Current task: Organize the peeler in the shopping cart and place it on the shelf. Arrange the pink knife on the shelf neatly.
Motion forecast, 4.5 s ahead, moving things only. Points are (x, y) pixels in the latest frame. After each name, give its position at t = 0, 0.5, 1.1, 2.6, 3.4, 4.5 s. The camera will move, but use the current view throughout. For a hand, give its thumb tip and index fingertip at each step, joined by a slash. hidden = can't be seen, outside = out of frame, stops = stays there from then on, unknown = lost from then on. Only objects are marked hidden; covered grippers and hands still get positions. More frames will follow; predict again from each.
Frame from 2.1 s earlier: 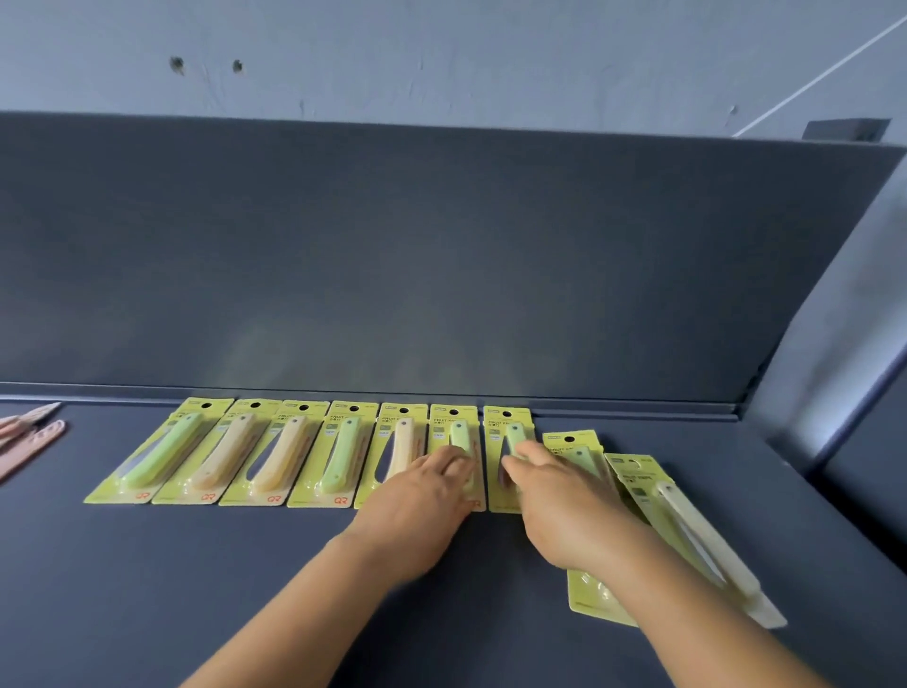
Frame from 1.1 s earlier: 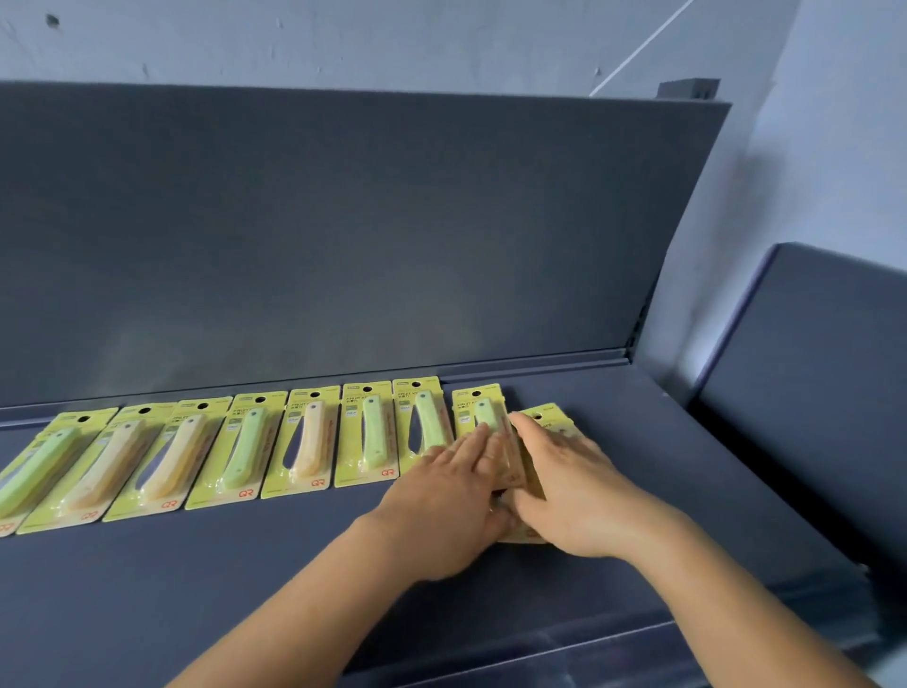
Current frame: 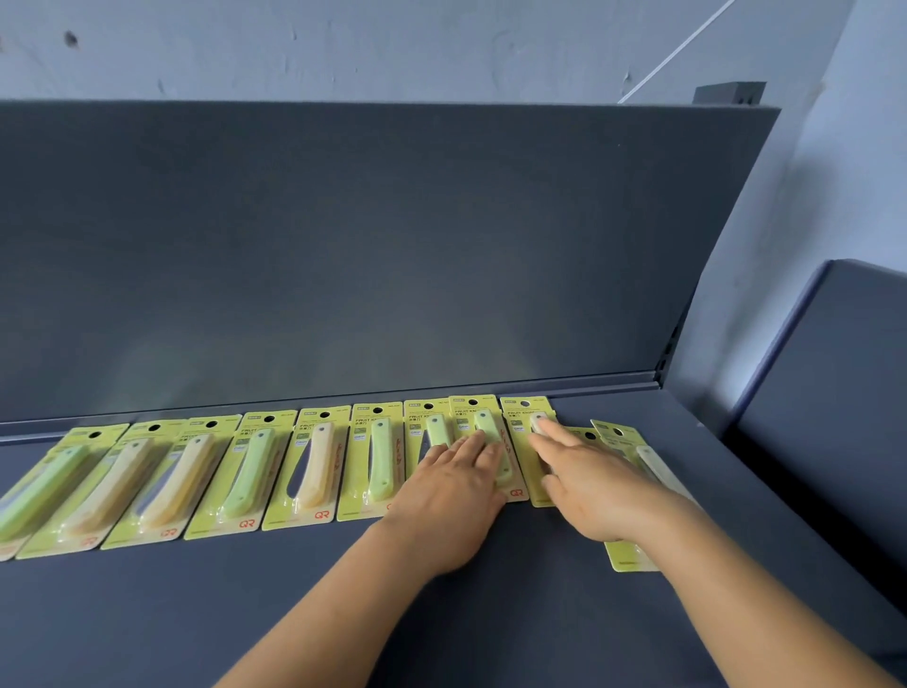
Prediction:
beige peeler in yellow pack: (537, 445) (537, 439) (553, 430) (553, 430) hidden hidden
green peeler in yellow pack: (584, 438) (584, 438) (612, 459) (600, 434) hidden hidden
cream peeler in yellow pack: (652, 468) (652, 468) (675, 465) (650, 424) hidden hidden
left hand: (506, 478)/(503, 426) (513, 476)/(508, 422) (649, 527)/(645, 460) (592, 461)/(578, 404) outside outside
right hand: (545, 467)/(523, 422) (548, 457)/(528, 414) (688, 500)/(644, 451) (611, 423)/(606, 389) outside outside

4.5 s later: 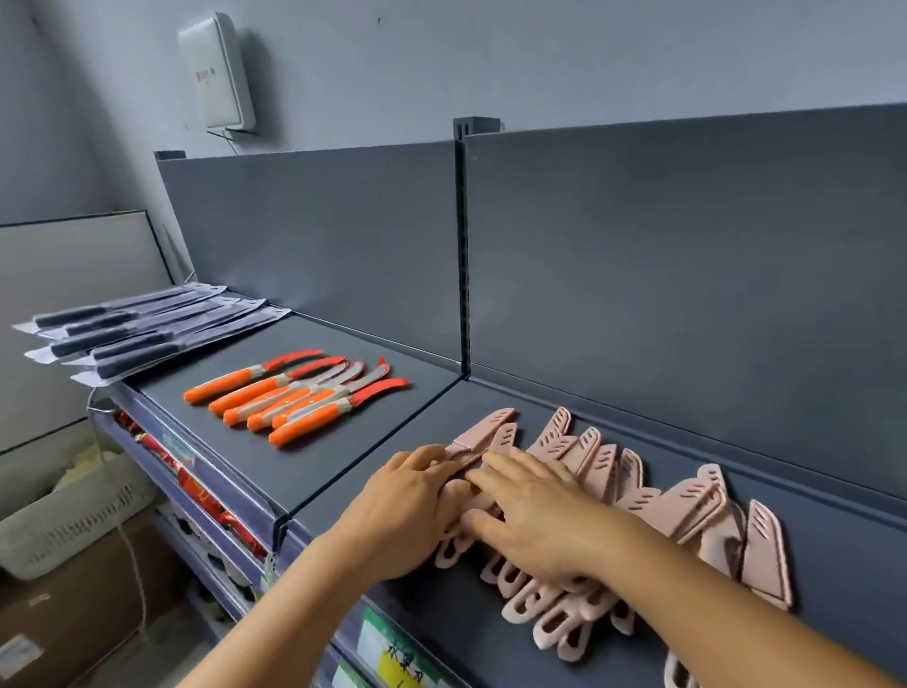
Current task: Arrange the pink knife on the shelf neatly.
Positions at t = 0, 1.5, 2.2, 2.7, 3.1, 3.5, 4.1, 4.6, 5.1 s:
pink sheathed knife: (461, 452) (440, 430) (443, 426) (447, 418) stops
pink sheathed knife: hidden (502, 452) (490, 436) (473, 425) (468, 418) (464, 416) stops
pink sheathed knife: hidden hidden hidden hidden hidden hidden (519, 444) (495, 430) (471, 417)
left hand: (463, 472)/(474, 449) (435, 454)/(471, 427) (443, 456)/(474, 426) (442, 448)/(465, 438) (441, 438)/(462, 434) (448, 446)/(481, 420) (454, 460)/(484, 433) (452, 457)/(482, 428) (454, 458)/(483, 420)
right hand: (457, 506)/(457, 457) (480, 464)/(496, 453) (484, 458)/(480, 463) (463, 434)/(462, 446) (458, 426)/(456, 442) (472, 433)/(492, 432) (497, 468)/(529, 438) (506, 441)/(508, 412) (476, 425)/(482, 421)

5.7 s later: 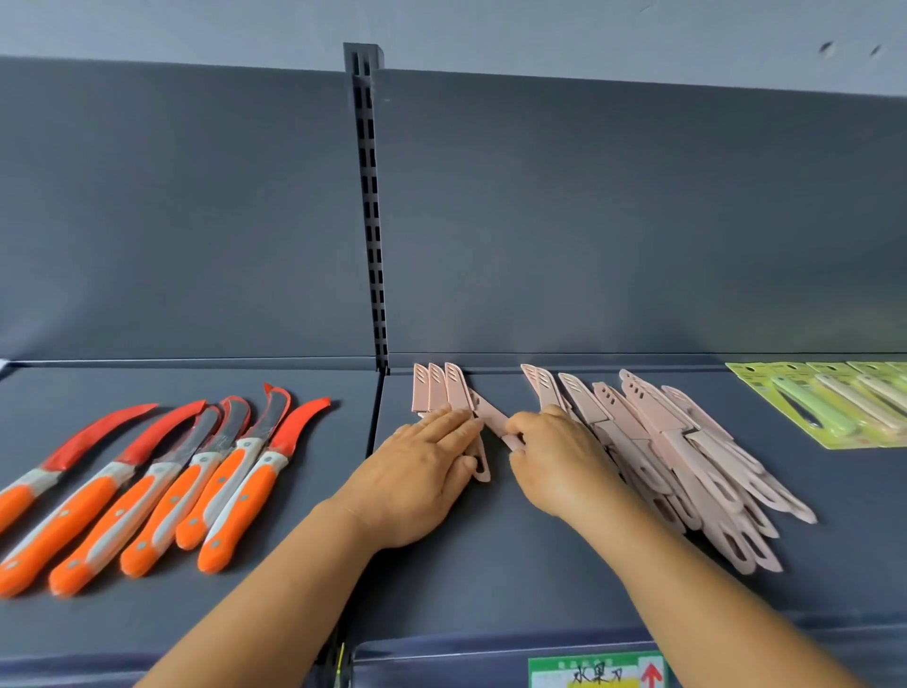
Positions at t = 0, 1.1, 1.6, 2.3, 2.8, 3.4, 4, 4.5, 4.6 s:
pink sheathed knife: (505, 430) (478, 408) stops
pink sheathed knife: hidden (545, 405) (554, 416) (511, 409) (499, 408) stops
pink sheathed knife: hidden hidden (559, 396) (559, 396) (559, 396) (561, 409) (518, 406) stops
left hand: (476, 457)/(482, 414) (487, 467)/(490, 432) (529, 470)/(516, 415) (518, 459)/(515, 431) (516, 459)/(511, 437) (544, 461)/(550, 417) (537, 463)/(536, 445) (537, 464)/(538, 421) (539, 465)/(544, 417)
right hand: (524, 442)/(510, 431) (492, 430)/(486, 440) (551, 449)/(553, 428) (532, 431)/(535, 436) (519, 430)/(524, 434) (566, 446)/(556, 435) (544, 437)/(542, 447) (563, 416)/(562, 412) (602, 430)/(594, 415)

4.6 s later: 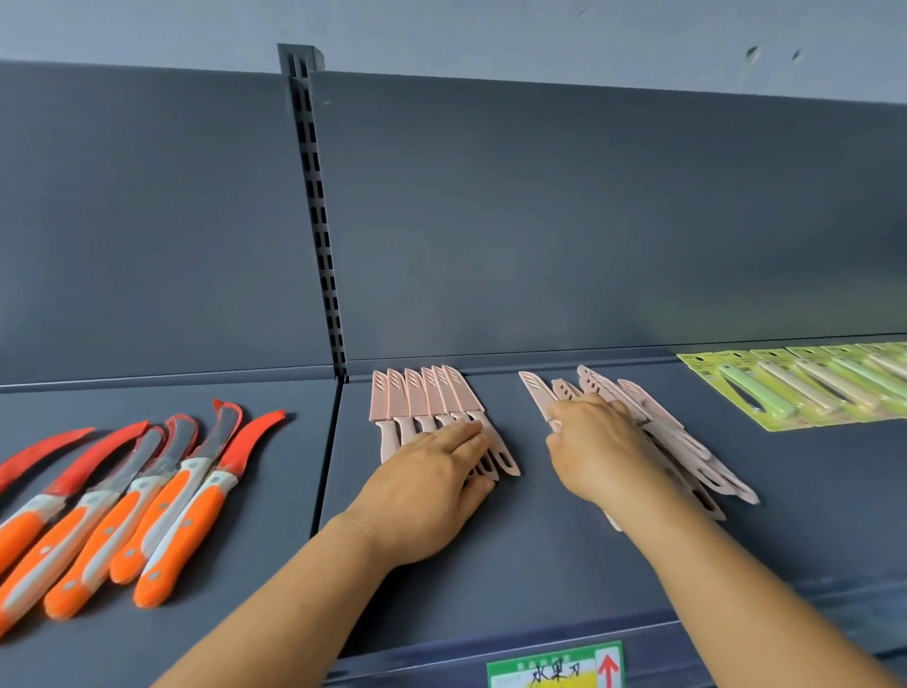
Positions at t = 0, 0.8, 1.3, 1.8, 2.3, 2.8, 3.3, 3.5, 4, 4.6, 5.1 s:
pink sheathed knife: (551, 411) (484, 411) stops
pink sheathed knife: hidden hidden hidden (555, 415) (555, 415) (555, 415) (555, 415) (534, 408) (528, 416) (537, 413) (504, 406)
pink sheathed knife: hidden hidden hidden hidden hidden (555, 416) (541, 409) (542, 407) (550, 405) (554, 389) (554, 389)
pink sheathed knife: hidden hidden hidden (589, 419) (563, 403) (567, 405) (557, 406) (558, 405) (562, 400) (570, 390) (570, 390)
left hand: (497, 467)/(502, 418) (498, 467)/(507, 424) (504, 475)/(512, 417) (546, 463)/(544, 433) (538, 454)/(540, 434) (535, 454)/(532, 425) (535, 454)/(534, 424) (535, 453)/(536, 424) (531, 453)/(532, 423) stops
right hand: (559, 427)/(552, 413) (503, 425)/(491, 433) (518, 420)/(520, 413) (553, 454)/(575, 461) (549, 437)/(543, 426) (585, 425)/(581, 427) (565, 420)/(565, 430) (542, 428)/(544, 443) (563, 430)/(552, 426) (551, 436)/(546, 435) (525, 422)/(506, 405)

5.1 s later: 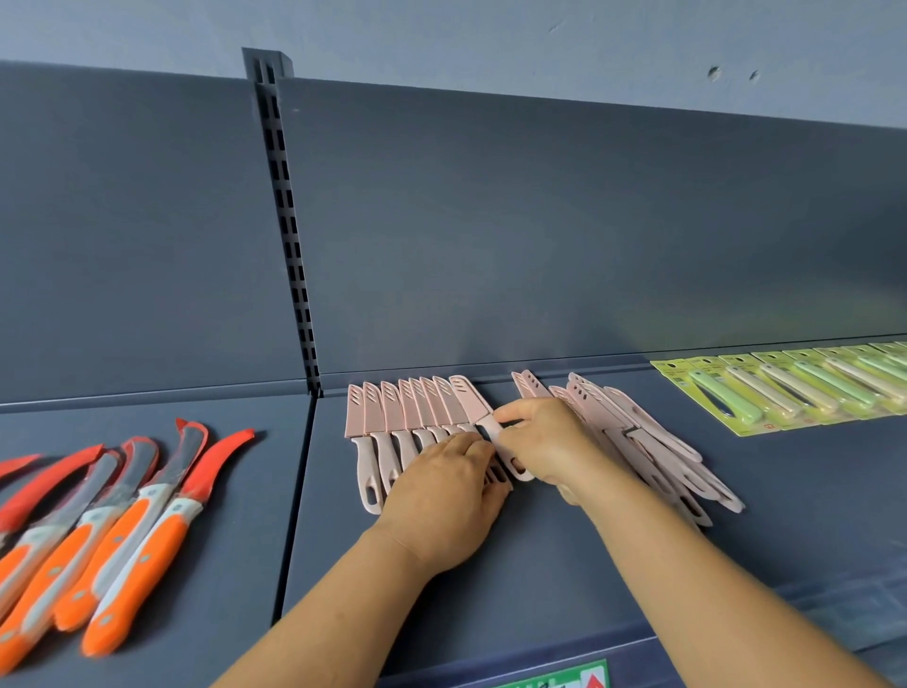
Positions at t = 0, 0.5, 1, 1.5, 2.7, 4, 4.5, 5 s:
pink sheathed knife: (530, 397) (530, 397) (540, 419) (503, 419) stops
pink sheathed knife: (543, 394) (543, 394) (543, 394) (543, 394) (552, 416) (516, 419) stops
pink sheathed knife: hidden hidden hidden hidden hidden (613, 418) (604, 428) (548, 410)
left hand: (512, 465)/(505, 435) (511, 465)/(513, 420) (518, 477)/(528, 439) (517, 474)/(527, 439) (554, 483)/(558, 462) (554, 486)/(562, 442) stops
right hand: (504, 434)/(485, 418) (518, 433)/(494, 428) (550, 441)/(536, 432) (537, 442)/(533, 454) (575, 446)/(568, 441) (598, 456)/(584, 438) (604, 439)/(602, 424) (577, 425)/(555, 421)

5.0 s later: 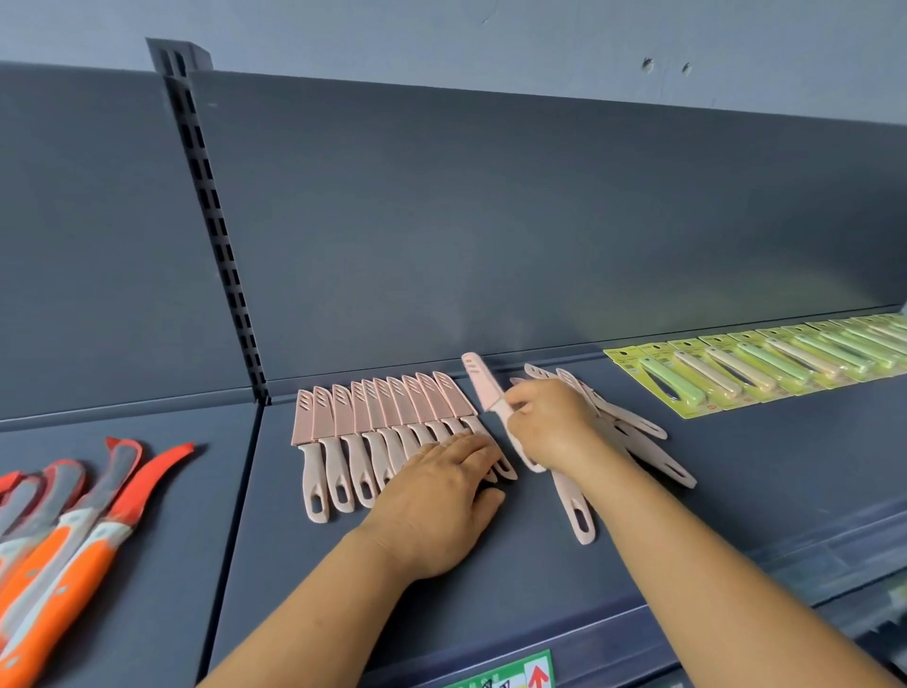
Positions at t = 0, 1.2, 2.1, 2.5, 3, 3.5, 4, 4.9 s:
pink sheathed knife: (497, 404) (481, 413) stops
pink sheathed knife: (557, 468) (566, 439) (495, 404) stops
pink sheathed knife: hidden hidden hidden (556, 413) (552, 422) (512, 401) stops
pink sheathed knife: hidden hidden hidden hidden hidden hidden (576, 415) (594, 450)
left hand: (501, 480)/(506, 434) (538, 477)/(536, 423) (535, 476)/(531, 418) (545, 463)/(548, 412) (545, 458)/(540, 419) (551, 461)/(539, 427) (560, 462)/(556, 411) (562, 469)/(559, 420)
right hand: (526, 418)/(506, 414) (586, 457)/(580, 437) (530, 405)/(513, 403) (570, 451)/(552, 446) (579, 440)/(571, 426) (545, 411)/(522, 404) (585, 429)/(571, 437) (610, 463)/(610, 448)

